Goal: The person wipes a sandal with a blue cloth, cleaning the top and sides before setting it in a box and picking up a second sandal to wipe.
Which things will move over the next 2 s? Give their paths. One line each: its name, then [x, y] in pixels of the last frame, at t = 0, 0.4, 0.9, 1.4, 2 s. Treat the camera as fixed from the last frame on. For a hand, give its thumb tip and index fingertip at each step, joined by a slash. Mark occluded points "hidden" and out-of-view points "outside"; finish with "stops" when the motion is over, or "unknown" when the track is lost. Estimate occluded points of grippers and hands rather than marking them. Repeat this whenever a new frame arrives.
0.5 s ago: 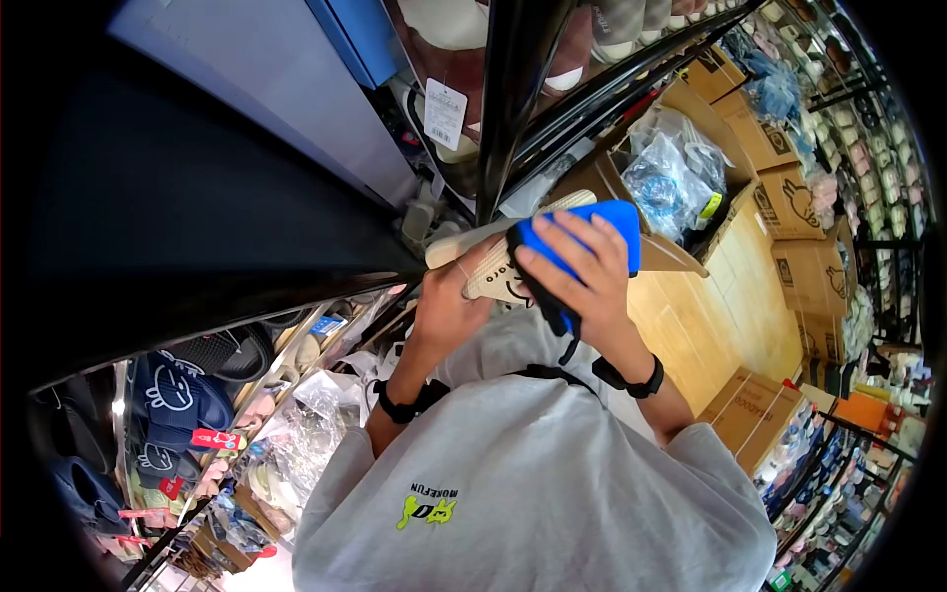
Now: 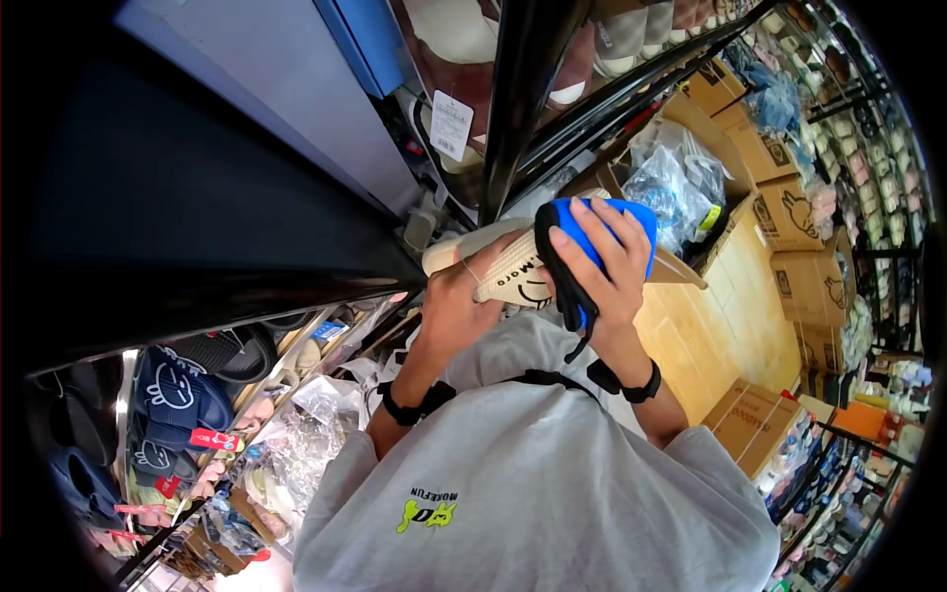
beige sandal with cartoon print: [511, 259] [490, 260] [496, 268] [505, 269] [494, 247]
blue cloth with black trim: [596, 255] [573, 261] [573, 256] [585, 255] [574, 260]
left hand: [497, 282]/[510, 223] [483, 289]/[493, 232] [481, 286]/[485, 238] [489, 292]/[498, 236] [494, 285]/[501, 227]
right hand: [541, 268]/[539, 234] [531, 284]/[508, 256] [534, 277]/[517, 241] [531, 276]/[531, 239] [528, 289]/[510, 259]

